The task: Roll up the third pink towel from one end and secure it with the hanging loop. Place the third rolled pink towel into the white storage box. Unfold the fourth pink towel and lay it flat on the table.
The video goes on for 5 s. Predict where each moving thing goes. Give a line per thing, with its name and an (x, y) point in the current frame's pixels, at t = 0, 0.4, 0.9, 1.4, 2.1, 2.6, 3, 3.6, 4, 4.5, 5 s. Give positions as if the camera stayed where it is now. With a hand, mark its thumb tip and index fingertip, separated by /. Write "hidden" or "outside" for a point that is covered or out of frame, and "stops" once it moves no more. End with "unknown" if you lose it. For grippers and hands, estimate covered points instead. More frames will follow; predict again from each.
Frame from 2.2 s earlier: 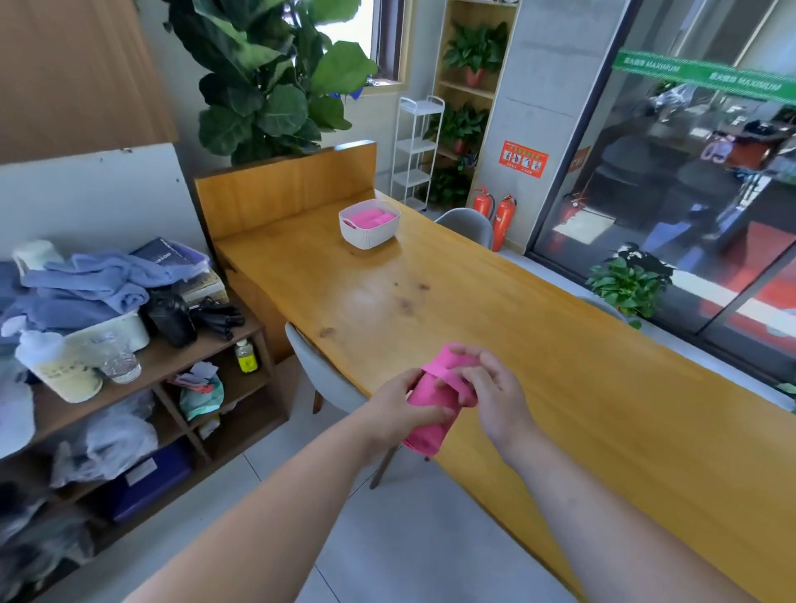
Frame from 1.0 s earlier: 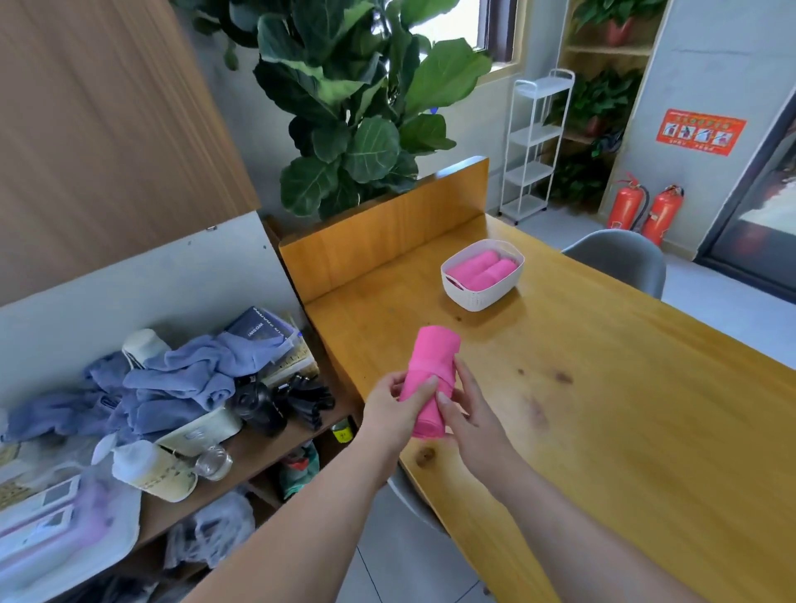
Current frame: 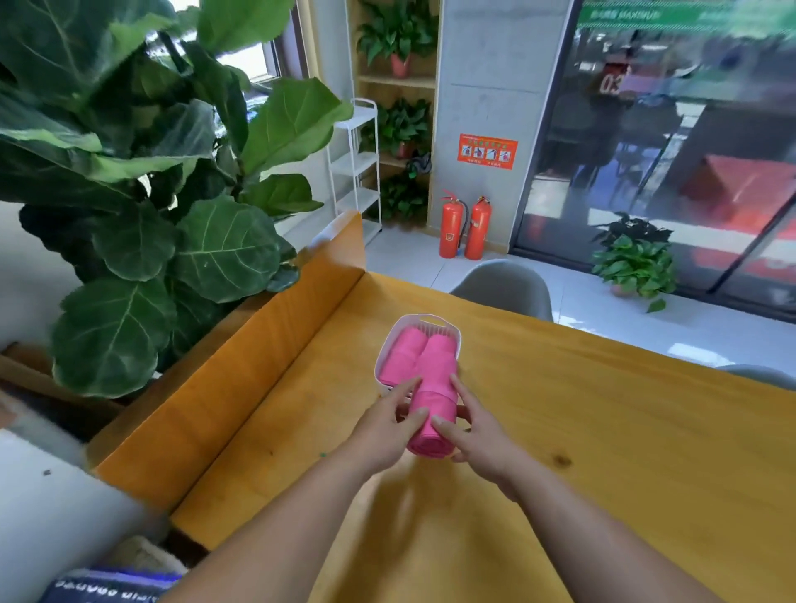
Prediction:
rolled pink towel: (434, 400) (422, 353) (417, 358) (416, 348) stops
left hand: (425, 407)/(420, 376) (409, 347)/(405, 323) (413, 369)/(406, 337) (426, 378)/(411, 346) (607, 516)/(580, 455) outside outside unknown
right hand: (431, 418)/(452, 372) (411, 349)/(434, 326) (418, 379)/(422, 352) (447, 386)/(455, 357) (630, 522)/(646, 488) outside outside unknown

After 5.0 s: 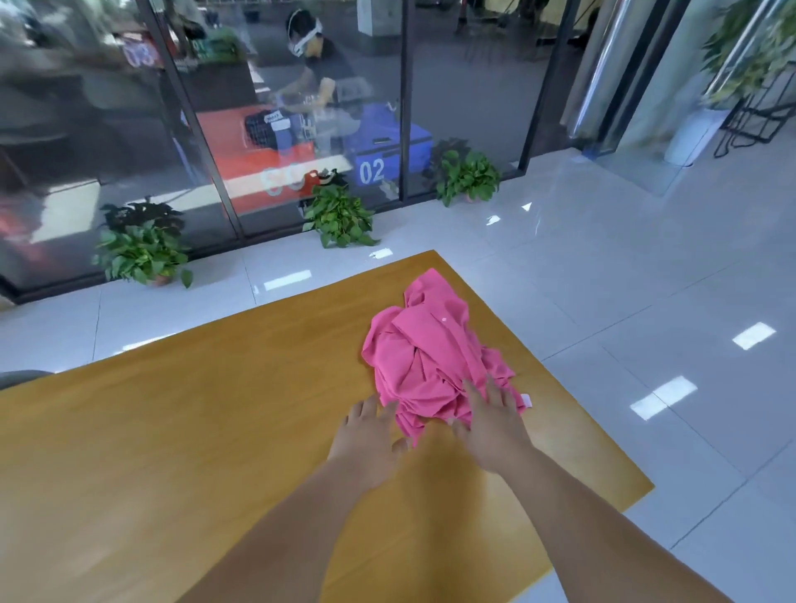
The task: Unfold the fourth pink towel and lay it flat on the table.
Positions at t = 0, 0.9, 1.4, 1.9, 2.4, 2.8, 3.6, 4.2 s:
large loose pink towel with white tag: (430, 354) (383, 389) (290, 472) (137, 601) outside outside outside (49, 561)
left hand: (407, 437)/(394, 394) (385, 467)/(371, 415) (289, 582)/(270, 511) outside outside outside outside outside
right hand: (452, 416)/(470, 377) (418, 437)/(410, 395) (329, 541)/(317, 480) outside outside outside/(36, 580) (140, 484)/(137, 485) (182, 406)/(173, 409)

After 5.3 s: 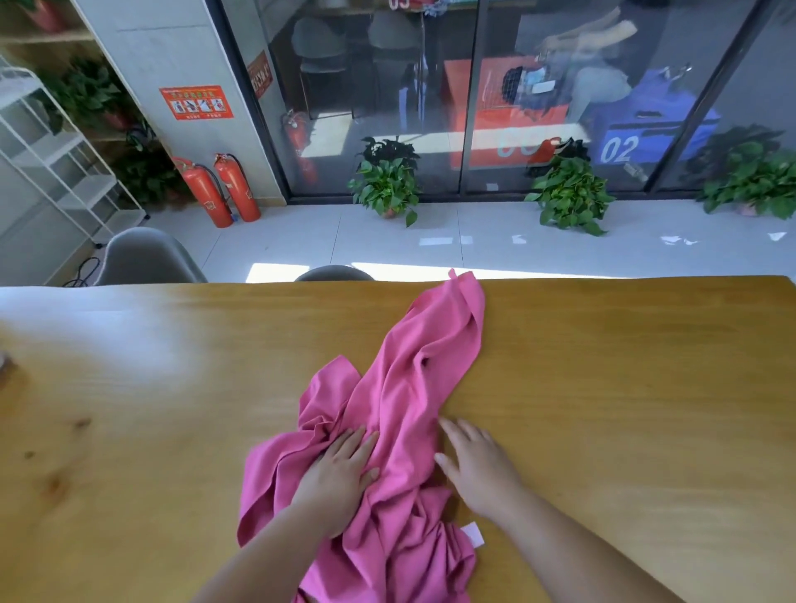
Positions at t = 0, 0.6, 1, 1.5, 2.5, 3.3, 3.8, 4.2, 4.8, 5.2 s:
large loose pink towel with white tag: (379, 454) (360, 468) (353, 432) (357, 428) (330, 445) (311, 440) (311, 459) (312, 447) (334, 474) (337, 510)
left hand: (375, 466)/(373, 430) (343, 472)/(344, 440) (293, 415)/(306, 398) (377, 464)/(377, 440) (350, 451)/(344, 409) (306, 479)/(321, 426) (344, 453)/(342, 454) (346, 403)/(346, 375) (377, 542)/(391, 480) outside/(415, 543)
right hand: (436, 452)/(442, 416) (446, 449)/(447, 408) (518, 424)/(526, 394) (478, 469)/(482, 424) (408, 447)/(392, 411) (447, 485)/(435, 474) (461, 407)/(452, 401) (497, 371)/(499, 360) (474, 559)/(479, 511) outside/(527, 588)

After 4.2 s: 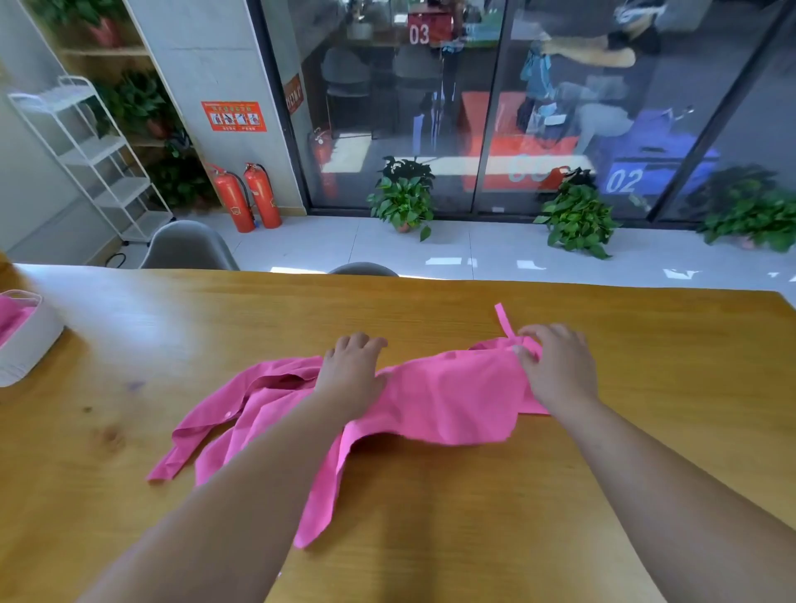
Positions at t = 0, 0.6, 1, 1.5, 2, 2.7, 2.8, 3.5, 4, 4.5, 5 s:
large loose pink towel with white tag: (354, 404) (369, 434) (372, 463) (422, 514) (436, 516) (439, 461) (440, 456) (468, 380) (457, 384) (463, 394) (482, 369)
left hand: (385, 369)/(384, 346) (405, 497)/(420, 443) (432, 555)/(440, 500) outside/(505, 589) (530, 563)/(518, 510) (520, 406)/(506, 391) (518, 404)/(501, 392) (470, 282)/(467, 241) (509, 370)/(501, 351) (470, 344)/(451, 333) (480, 351)/(465, 320)
right hand: (520, 345)/(521, 337) (494, 514)/(498, 475) (531, 569)/(541, 542) outside (620, 567)/(614, 532) (594, 442)/(591, 420) (590, 436)/(590, 412) (565, 317)/(576, 286) (564, 402)/(582, 410) (565, 365)/(584, 372) (575, 349)/(585, 324)

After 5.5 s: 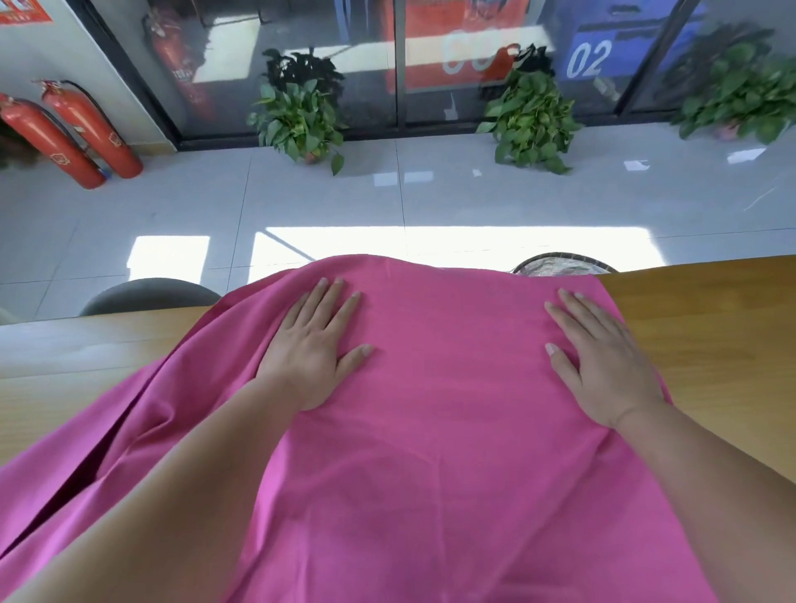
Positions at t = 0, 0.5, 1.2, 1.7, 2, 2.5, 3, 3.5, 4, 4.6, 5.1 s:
large loose pink towel with white tag: (373, 454) (355, 518) outside outside outside outside outside outside outside outside outside
left hand: (368, 341)/(352, 289) (381, 501)/(372, 449) outside outside outside outside outside outside outside outside outside
right hand: (551, 344)/(551, 304) (562, 496)/(586, 445) outside outside outside outside outside outside outside outside outside

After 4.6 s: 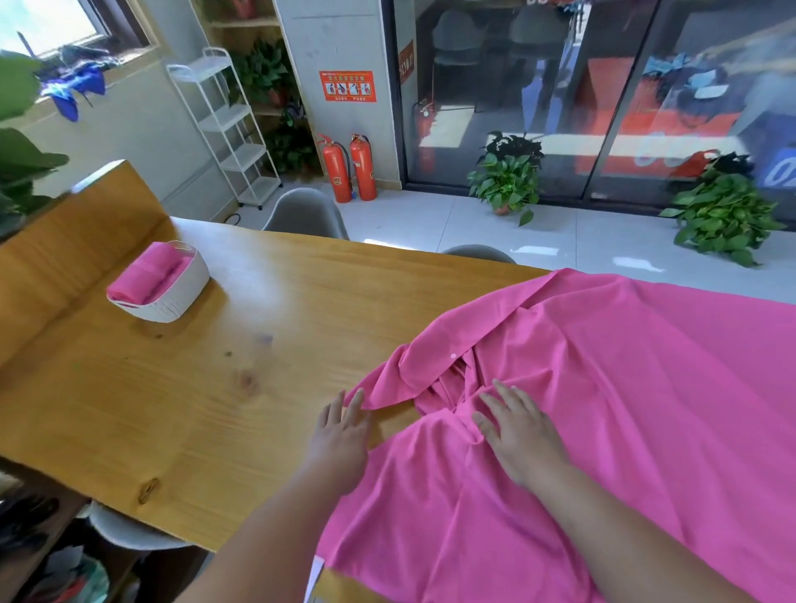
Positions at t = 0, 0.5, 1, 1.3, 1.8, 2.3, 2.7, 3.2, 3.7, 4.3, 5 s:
large loose pink towel with white tag: (597, 441) (533, 398) (514, 385) (487, 378) (462, 376) (445, 372) (432, 375) (430, 386) (431, 415) (436, 455) (404, 445)
left hand: (355, 439)/(367, 405) (338, 299)/(326, 265) (354, 378)/(346, 346) (304, 325)/(303, 301) (287, 337)/(278, 305) (282, 356)/(275, 327) (277, 404)/(272, 365) (259, 411)/(263, 378) (205, 457)/(226, 423) (173, 534)/(200, 487) (183, 488)/(190, 444)
right hand: (478, 409)/(485, 389) (414, 373)/(436, 363) (402, 382)/(433, 368) (391, 378)/(426, 367) (383, 391)/(412, 363) (365, 390)/(394, 348) (343, 412)/(381, 379) (345, 429)/(378, 392) (333, 492)/(355, 442) (302, 582)/(329, 524) (277, 561)/(303, 507)

